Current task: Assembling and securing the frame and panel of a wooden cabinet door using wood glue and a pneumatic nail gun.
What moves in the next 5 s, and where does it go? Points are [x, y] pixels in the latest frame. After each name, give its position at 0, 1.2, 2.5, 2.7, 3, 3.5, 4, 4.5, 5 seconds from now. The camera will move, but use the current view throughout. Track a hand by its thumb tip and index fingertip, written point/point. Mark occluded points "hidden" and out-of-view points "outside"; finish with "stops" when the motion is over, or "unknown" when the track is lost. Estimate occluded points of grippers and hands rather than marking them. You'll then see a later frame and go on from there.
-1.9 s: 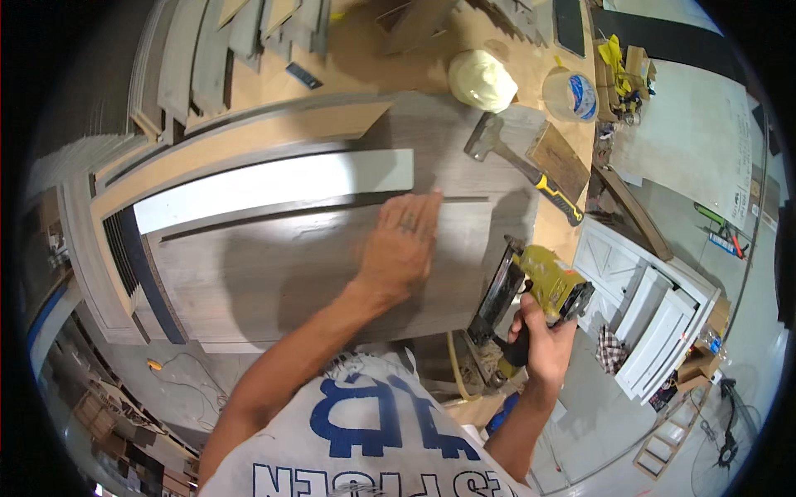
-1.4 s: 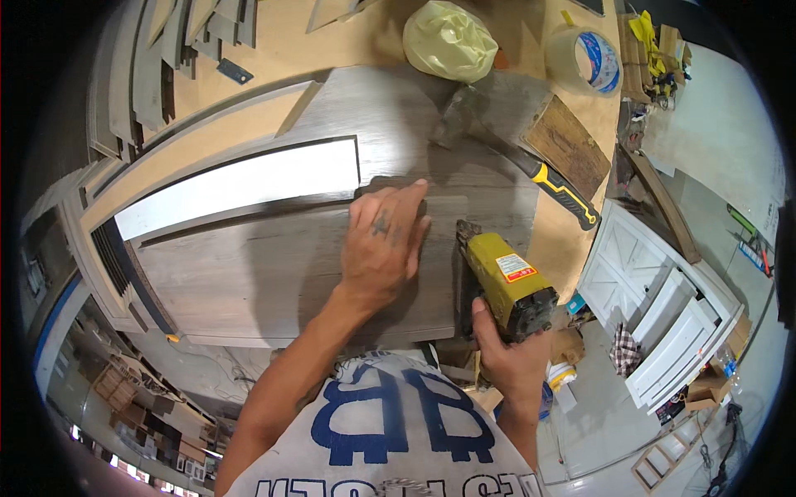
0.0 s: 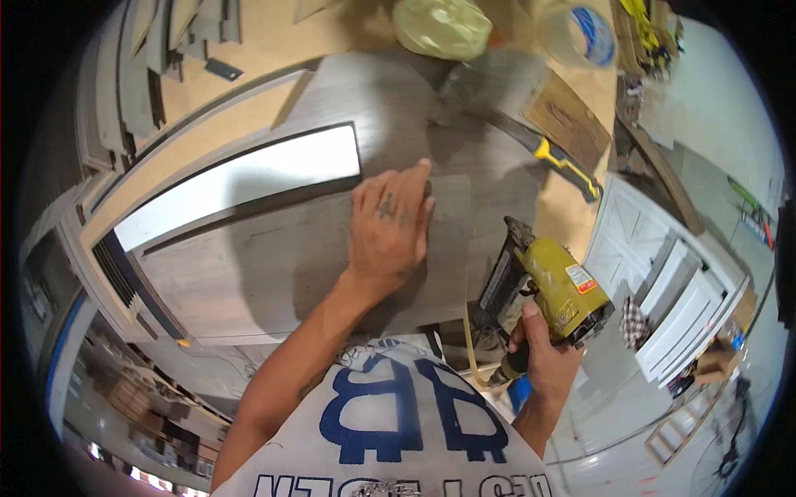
yellow pneumatic nail gun: [547, 292] [489, 369] [477, 374] [479, 372] [479, 371] [481, 409] [315, 434] [308, 425] [297, 428]
grey wooden cabinet door: [305, 261] [365, 275] [367, 275] [368, 276] [370, 277] [306, 244] [289, 253] stops
left hand: [429, 207]/[429, 167] [428, 193]/[417, 160] [431, 196]/[419, 161] [425, 192]/[421, 163] [428, 193]/[424, 163] [280, 337]/[264, 307] [314, 324]/[299, 291] stops
right hand: [523, 305]/[527, 302] [439, 379]/[464, 355] [432, 386]/[454, 371] [434, 383]/[455, 368] [434, 384]/[455, 369] [475, 369]/[475, 370] [356, 390]/[362, 387] [343, 388]/[354, 384] [346, 388]/[353, 386]

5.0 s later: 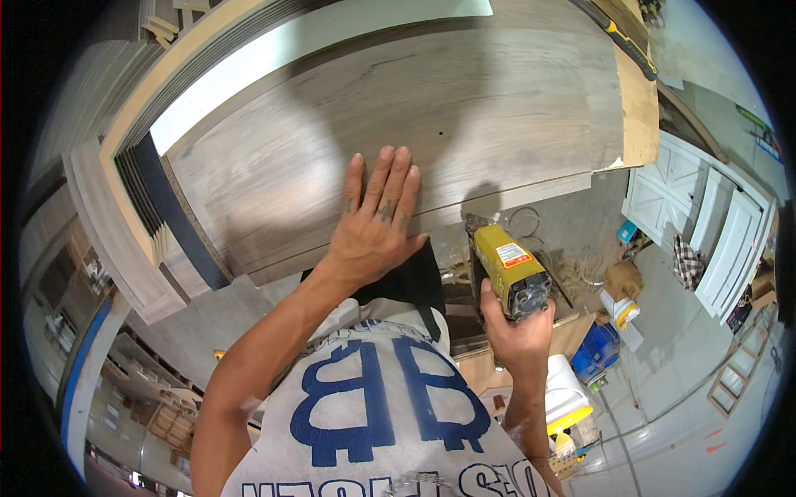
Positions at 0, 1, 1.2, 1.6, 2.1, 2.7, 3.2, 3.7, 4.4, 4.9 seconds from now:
yellow pneumatic nail gun: [507, 265] [419, 292] [416, 291] [587, 267] [633, 108] stops
grey wooden cabinet door: [396, 134] [348, 159] [348, 157] [378, 143] [413, 135] [485, 221] [500, 68] [379, 31] [144, 333] [119, 276]
left hand: [417, 239]/[414, 168] [361, 254]/[334, 193] [362, 253]/[336, 188] [353, 250]/[332, 196] [269, 244]/[240, 259] [161, 287]/[182, 291] [114, 260]/[122, 239] [193, 161]/[178, 166] [229, 360]/[229, 352] [191, 335]/[197, 330]
right hand: [483, 291]/[491, 288] [412, 318]/[423, 295] [409, 316]/[422, 298] [574, 264]/[572, 269] [567, 140]/[596, 113] [682, 129]/[678, 107] [693, 68]/[674, 55] [589, 35]/[593, 13] [83, 219]/[80, 157] [73, 164]/[82, 128]

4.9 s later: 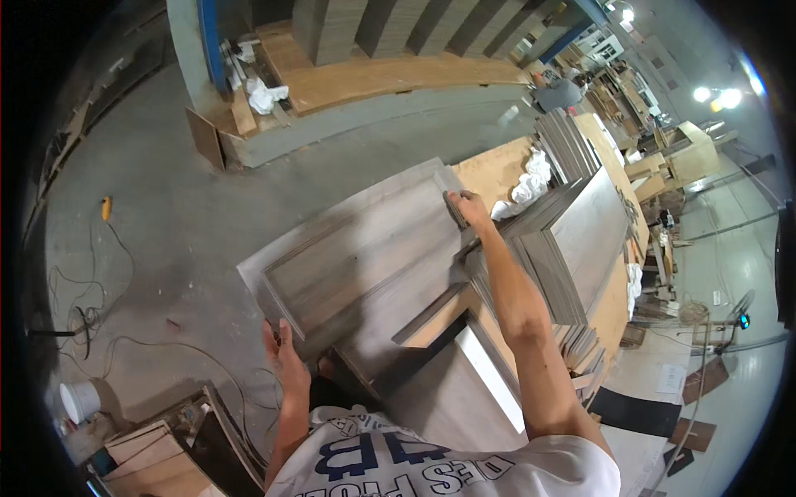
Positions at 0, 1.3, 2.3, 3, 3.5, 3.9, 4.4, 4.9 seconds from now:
grey wooden cabinet door: [361, 255] [394, 251] [384, 260] [463, 333] stops
left hand: [288, 332]/[269, 319] [355, 314]/[321, 314] [346, 324]/[317, 318] [476, 378]/[468, 370] [476, 367]/[475, 350] outside/[592, 467] outside/[585, 475] outside/[597, 483]
right hand: [448, 193]/[460, 194] [482, 204]/[489, 204] [468, 200]/[488, 197] [495, 467]/[488, 468] [512, 463]/[531, 451] [542, 490]/[556, 495] outside outside

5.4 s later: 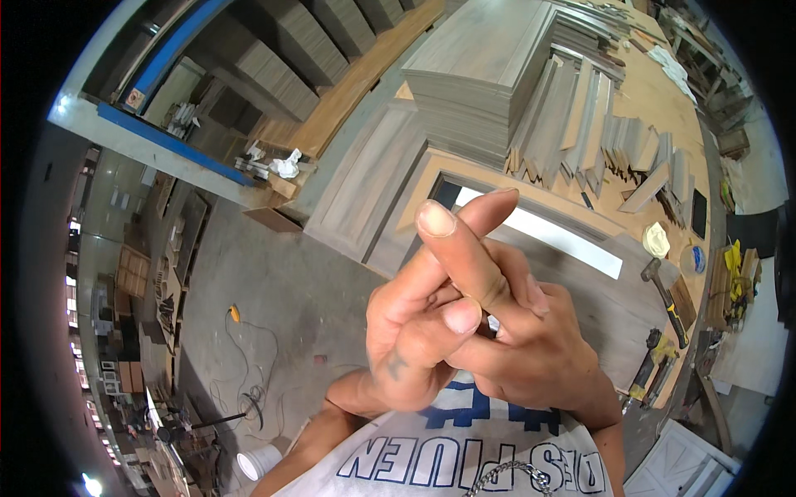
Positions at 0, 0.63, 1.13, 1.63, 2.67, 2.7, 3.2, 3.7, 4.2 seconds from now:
L-shaped wooden frame piece: [522, 189] [522, 189] [522, 189] [522, 189] [522, 189] [522, 189] [522, 189] [492, 181] [503, 204]
left hand: [465, 312]/[497, 195] [450, 304]/[481, 190] [461, 287]/[496, 197] [473, 292]/[486, 259] [507, 285]/[498, 272] [506, 286]/[494, 272] [393, 197]/[394, 214] [434, 207]/[416, 188] [440, 245]/[424, 224]
right hand: [457, 337]/[460, 331] [444, 327]/[447, 320] [462, 328]/[476, 330] [514, 315]/[512, 335] [496, 326]/[496, 297] [493, 326]/[491, 298] [545, 216]/[551, 213] [563, 220]/[564, 195] [581, 268]/[583, 237]

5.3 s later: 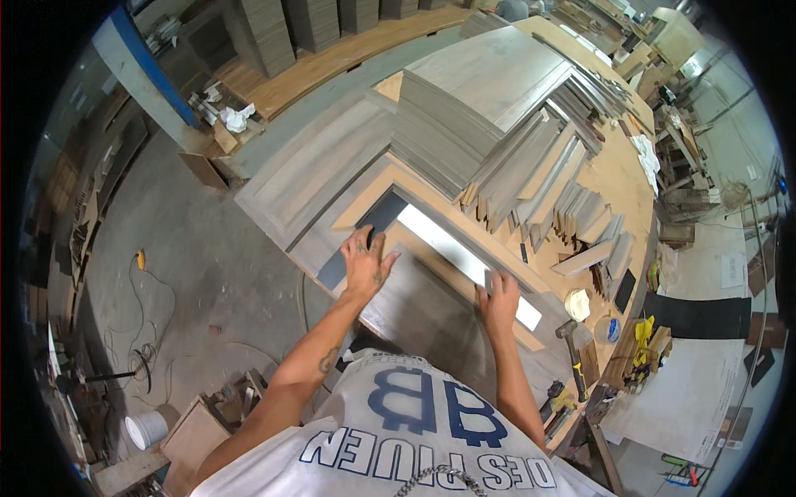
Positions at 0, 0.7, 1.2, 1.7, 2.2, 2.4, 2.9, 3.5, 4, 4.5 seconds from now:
L-shaped wooden frame piece: [435, 258] [439, 270] [452, 271] stops
L-shaped wooden frame piece: [435, 255] [452, 254] [512, 385] [498, 464] [424, 378] [433, 370] [435, 361] stops
left hand: [393, 253]/[384, 237] [438, 277]/[437, 276] [489, 407]/[494, 383] [453, 443]/[490, 423] [422, 388]/[447, 379] [445, 388]/[466, 380] [448, 383]/[466, 373] [421, 364]/[439, 354] stops
right hand: [482, 289]/[492, 272] [477, 336]/[494, 315] [435, 421]/[467, 422] [499, 495]/[512, 491] [498, 411]/[507, 403] [521, 405]/[524, 404] [514, 396]/[527, 396] [500, 399]/[523, 397] [501, 400]/[522, 400] [498, 404]/[516, 403]

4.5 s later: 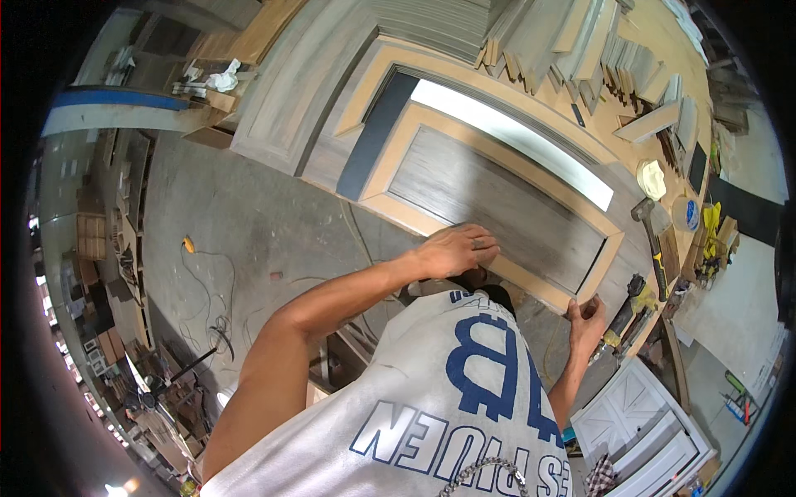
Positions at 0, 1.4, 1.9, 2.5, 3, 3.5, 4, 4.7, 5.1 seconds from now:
yellow pneumatic nail gun: [634, 308] [634, 308] [634, 308] [634, 308] [634, 308] [659, 322] [634, 299] stops
L-shaped wooden frame piece: [491, 147] [491, 147] [491, 147] [493, 156] [492, 154] [489, 154] [491, 157] [507, 174] [511, 177]
L-shaped wooden frame piece: [491, 261] [506, 269] [511, 272] [514, 271] [523, 277] [524, 280] [527, 278] [555, 261] [563, 259]
left hand: [477, 270]/[493, 252] [459, 263]/[489, 250] [479, 270]/[504, 246] [603, 250]/[603, 215] [602, 248]/[602, 216] [601, 248]/[601, 214] [603, 251]/[601, 213] [610, 258]/[605, 219] [606, 262]/[604, 219]
right hand: [574, 302]/[594, 300] [575, 280]/[599, 275] [573, 280]/[597, 276] [575, 280]/[593, 276] [614, 305]/[638, 302] [657, 338]/[666, 331] [637, 299]/[642, 310] [636, 292]/[646, 296] [638, 289]/[645, 295]

